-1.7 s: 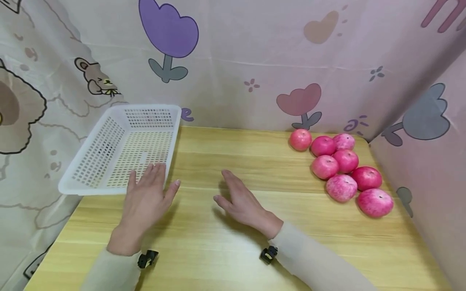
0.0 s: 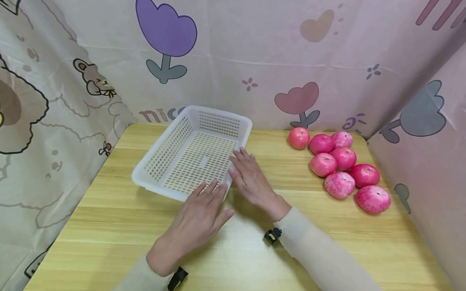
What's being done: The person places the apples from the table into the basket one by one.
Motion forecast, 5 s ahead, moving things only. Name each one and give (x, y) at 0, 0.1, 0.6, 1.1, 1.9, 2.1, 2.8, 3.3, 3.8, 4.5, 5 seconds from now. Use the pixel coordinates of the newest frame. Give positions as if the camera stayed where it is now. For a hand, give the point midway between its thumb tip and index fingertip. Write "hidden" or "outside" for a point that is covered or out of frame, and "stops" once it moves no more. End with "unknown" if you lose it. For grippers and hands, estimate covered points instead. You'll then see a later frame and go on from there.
white plastic basket: (197, 154) (199, 154) (210, 156) (217, 158) (232, 161) (233, 162) (232, 162) (237, 166) (241, 168) (246, 169) (246, 169)
left hand: (225, 199) (225, 202) (220, 203) (202, 191) (185, 178) (186, 177) (190, 183) (191, 177) (194, 177) (199, 179) (203, 175)
right hand: (226, 163) (229, 161) (247, 154) (253, 162) (258, 184) (256, 185) (267, 154) (271, 168) (277, 174) unknown

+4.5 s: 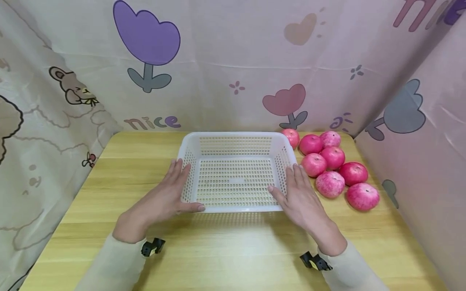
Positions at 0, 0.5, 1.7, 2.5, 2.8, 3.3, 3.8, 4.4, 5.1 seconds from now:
mottled pink apple: (363, 196) (363, 196) (363, 196) (359, 195) (359, 195) (360, 193) (358, 180) (297, 145) (224, 143)

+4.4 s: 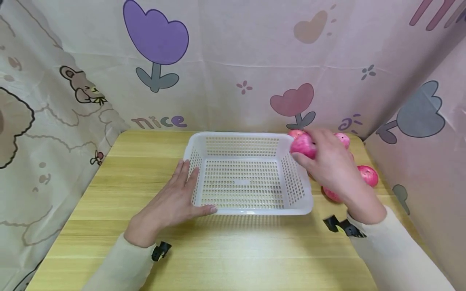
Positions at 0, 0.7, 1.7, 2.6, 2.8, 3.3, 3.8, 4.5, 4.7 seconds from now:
mottled pink apple: (305, 147) (230, 143) (211, 162) stops
right hand: (296, 142) (220, 142) (200, 161) (200, 160) (200, 160) (200, 158) (205, 156) (236, 153) (250, 151)

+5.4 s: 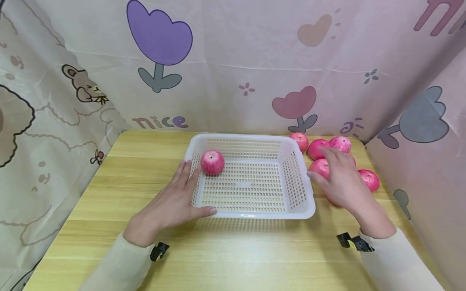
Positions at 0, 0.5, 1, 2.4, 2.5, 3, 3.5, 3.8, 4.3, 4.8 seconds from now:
mottled pink apple: (342, 190) (342, 190) (336, 189) (340, 178) (336, 169) (283, 142) (247, 150) (243, 159) (241, 162) (242, 163)
right hand: (312, 163) (336, 180) (334, 186) (339, 172) (335, 166) (278, 139) (240, 146) (234, 156) (232, 159) (233, 160)

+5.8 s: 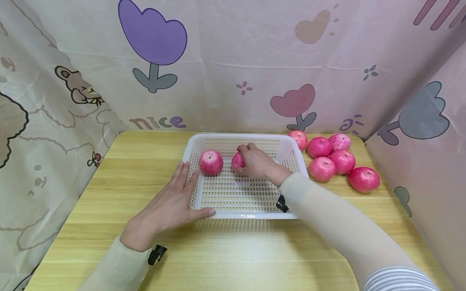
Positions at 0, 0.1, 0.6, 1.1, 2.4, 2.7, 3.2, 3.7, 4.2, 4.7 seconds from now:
right hand: (232, 161) (232, 161) (232, 161) (233, 159) (269, 147) (289, 147) (328, 151) (359, 168) (358, 174) (359, 176)

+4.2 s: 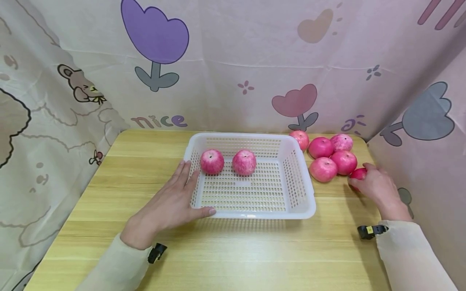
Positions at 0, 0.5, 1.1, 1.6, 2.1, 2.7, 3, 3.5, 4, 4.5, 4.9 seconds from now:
deep red apple: (360, 178) (361, 178) (364, 167) (321, 138) (278, 143) (270, 156) (269, 159) (269, 164) stops
right hand: (360, 175) (361, 176) (361, 165) (314, 136) (271, 141) (263, 155) (261, 157) stops

